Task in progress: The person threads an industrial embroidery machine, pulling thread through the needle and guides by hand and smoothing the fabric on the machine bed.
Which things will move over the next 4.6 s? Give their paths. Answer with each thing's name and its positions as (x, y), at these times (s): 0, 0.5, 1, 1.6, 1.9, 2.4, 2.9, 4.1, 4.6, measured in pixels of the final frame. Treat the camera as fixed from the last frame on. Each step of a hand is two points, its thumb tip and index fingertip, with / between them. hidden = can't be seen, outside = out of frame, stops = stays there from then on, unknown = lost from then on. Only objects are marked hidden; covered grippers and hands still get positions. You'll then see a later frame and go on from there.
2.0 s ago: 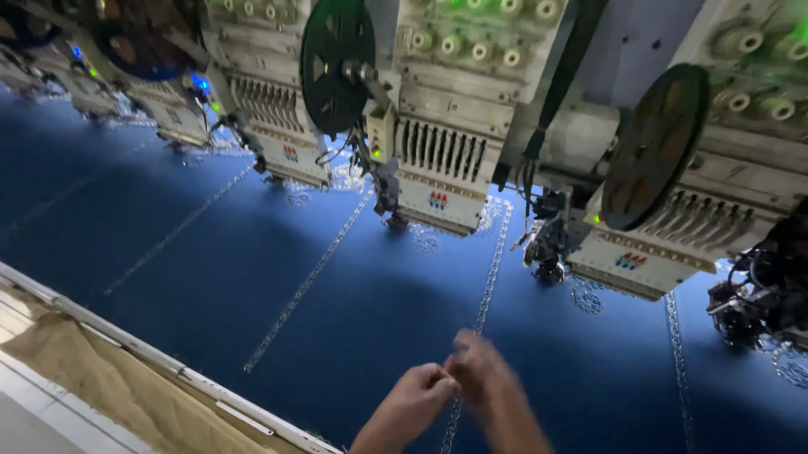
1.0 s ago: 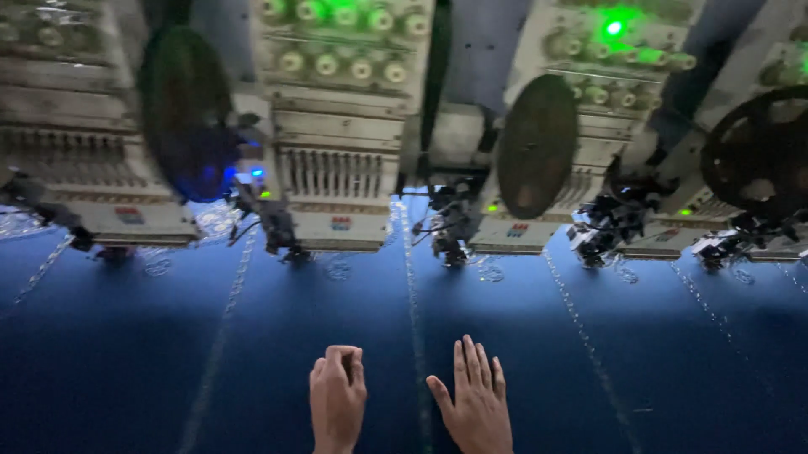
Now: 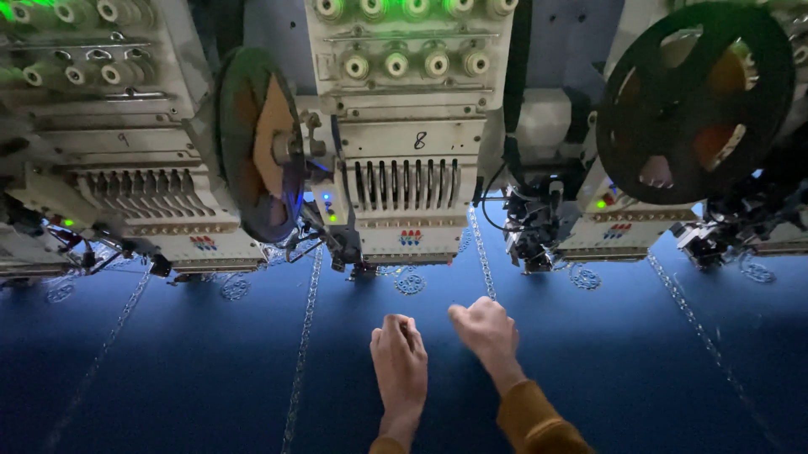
left hand: (409, 324)/(412, 332) (417, 316)/(419, 326) (519, 369)/(526, 381) outside outside (471, 374)/(467, 383) (462, 301)/(460, 316) (501, 249)/(477, 229) (492, 239)/(488, 247)
right hand: (456, 308)/(466, 328) (473, 290)/(461, 281) (518, 287)/(517, 294) outside outside (484, 384)/(499, 347) (463, 266)/(480, 240) (524, 303)/(510, 283) (521, 307)/(505, 293)

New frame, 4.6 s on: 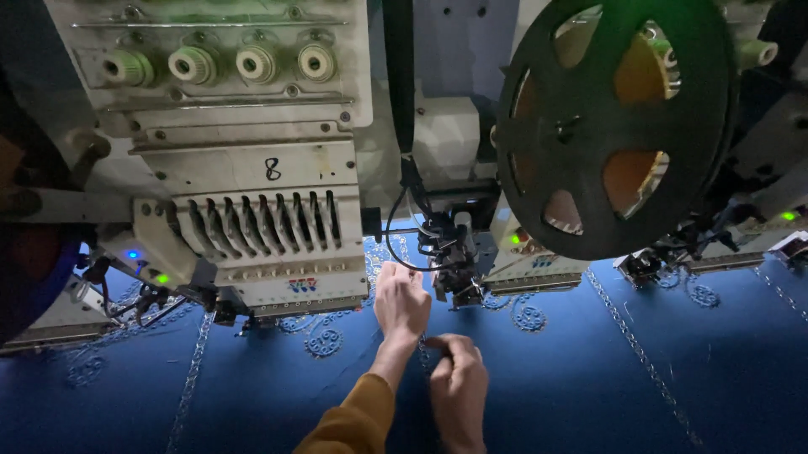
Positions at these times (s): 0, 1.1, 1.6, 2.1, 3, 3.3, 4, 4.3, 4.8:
left hand: (416, 273)/(412, 283) (417, 260)/(419, 259) (401, 317)/(407, 320) outside/(341, 425) outside/(334, 406) (415, 452)/(332, 408) (402, 443)/(343, 406) outside/(340, 414) outside/(264, 445)
right hand: (446, 362)/(429, 342) (447, 376)/(424, 361) (458, 385)/(438, 361) (412, 399)/(399, 362) (367, 309)/(371, 302) (381, 309)/(371, 306) (363, 311)/(368, 314) (360, 313)/(368, 321) (369, 359)/(359, 365)

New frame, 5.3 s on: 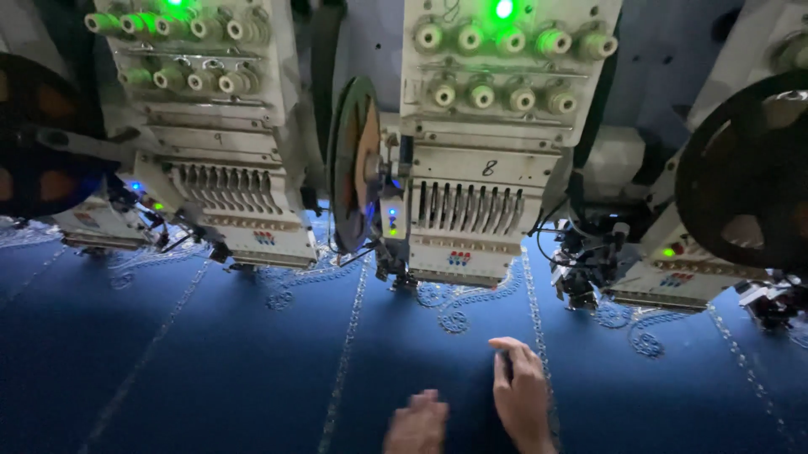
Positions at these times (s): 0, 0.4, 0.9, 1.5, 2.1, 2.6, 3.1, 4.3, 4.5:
tuft of loose white thread: hidden hidden hidden hidden hidden hidden (488, 331) (481, 314) (482, 316)
left hand: (446, 428)/(444, 399) (484, 411)/(441, 363) (300, 402)/(307, 389) (411, 350)/(435, 338) (484, 315)/(489, 317) (475, 323)/(486, 325) (478, 336)/(483, 312) (450, 321)/(460, 323) (454, 324)/(462, 325)
right hand: (501, 357)/(490, 343) (500, 410)/(471, 388) (488, 348)/(500, 336) (496, 294)/(502, 305) (509, 283)/(504, 288) (506, 293)/(499, 301) (499, 336)/(495, 327) (491, 303)/(487, 304) (497, 310)/(490, 309)

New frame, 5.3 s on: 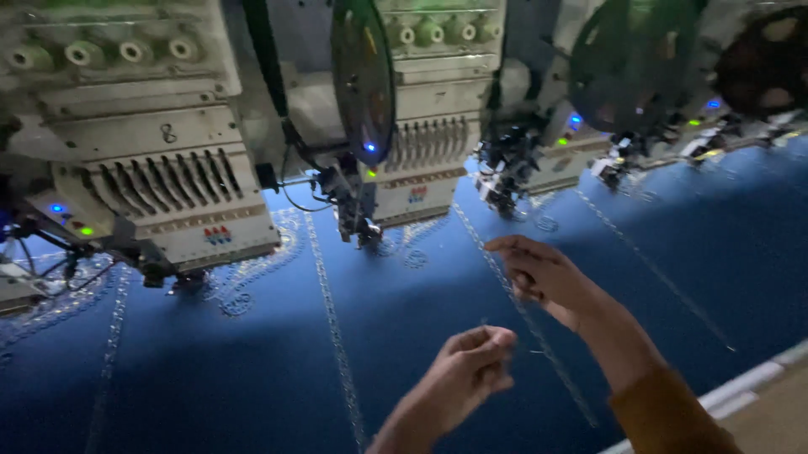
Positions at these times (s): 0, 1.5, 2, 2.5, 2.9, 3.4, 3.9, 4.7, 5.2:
tuft of loose white thread: (490, 327) (408, 300) hidden hidden hidden (372, 430) stops
left hand: (506, 333)/(511, 342) (429, 313)/(424, 331) (445, 293)/(440, 307) (498, 353)/(488, 312) (482, 360)/(455, 316) outside/(551, 419) (555, 438)/(561, 441) (575, 407)/(576, 402) (532, 405)/(550, 407)
right hand: (508, 253)/(487, 251) (537, 330)/(546, 311) (490, 332)/(485, 300) (493, 310)/(498, 279) (525, 362)/(510, 328) (590, 410)/(567, 376) (613, 448)/(602, 424) (572, 398)/(576, 407) (597, 415)/(572, 382)

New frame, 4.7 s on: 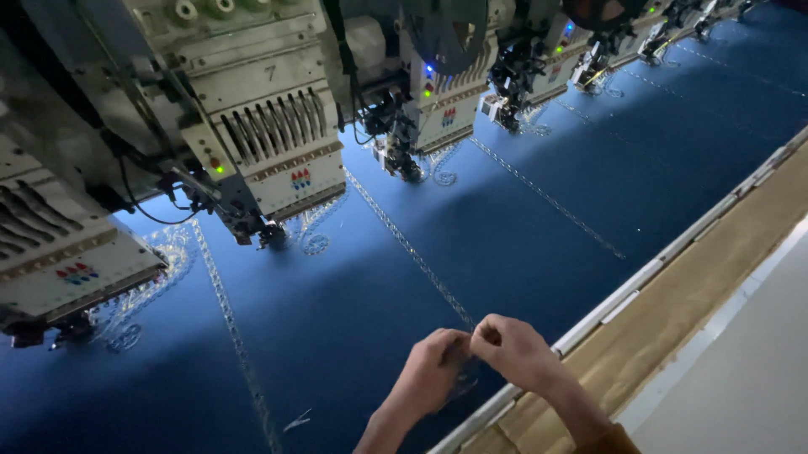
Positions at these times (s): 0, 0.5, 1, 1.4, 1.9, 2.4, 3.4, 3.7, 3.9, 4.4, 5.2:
tuft of loose white thread: (298, 421) (298, 421) (298, 421) (298, 421) (298, 421) (298, 421) (298, 421) (298, 421) (298, 421) (290, 412) outside
left hand: (469, 348)/(473, 342) (439, 356)/(455, 353) (436, 450)/(428, 391) (379, 329)/(334, 293) (345, 299)/(298, 271) (343, 276)/(308, 252) (323, 353)/(326, 331) (300, 413)/(311, 391) (242, 440)/(240, 414) (268, 438)/(265, 440) outside
right hand: (469, 340)/(477, 347) (496, 349)/(473, 325) (491, 374)/(469, 349) (402, 372)/(405, 333) (356, 251)/(350, 237) (336, 215)/(327, 217) (318, 325)/(307, 298) (316, 402)/(288, 373) (319, 436)/(274, 409) (373, 438)/(368, 427) (383, 453)/outside

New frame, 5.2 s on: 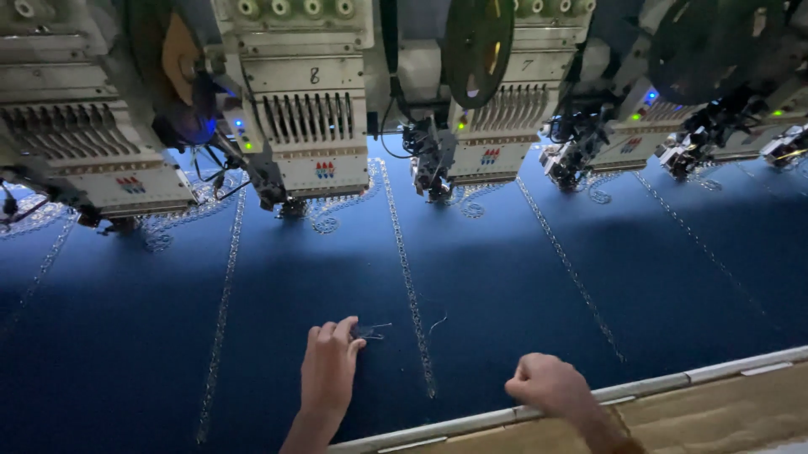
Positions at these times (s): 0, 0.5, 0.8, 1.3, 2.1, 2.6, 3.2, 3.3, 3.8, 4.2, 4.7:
tuft of loose white thread: (369, 333) (400, 325) (441, 320) (457, 326) (462, 338) (511, 350) hidden hidden hidden hidden hidden
left hand: (362, 345)/(356, 322) (383, 336)/(392, 329) (442, 331)/(435, 312) (440, 344)/(450, 332) (461, 339)/(460, 341) (523, 402)/(496, 348) (380, 305)/(340, 274) (374, 309)/(339, 277) (305, 289)/(291, 267) (301, 294)/(300, 270) (277, 354)/(294, 343)
right hand: (515, 383)/(520, 391) (518, 375)/(520, 387) (573, 354)/(569, 361) (585, 374)/(589, 377) (502, 354)/(496, 344) (525, 367)/(536, 354) (437, 353)/(449, 326) (413, 340)/(425, 312) (324, 290)/(310, 276) (318, 306)/(310, 303) (286, 324)/(314, 303)

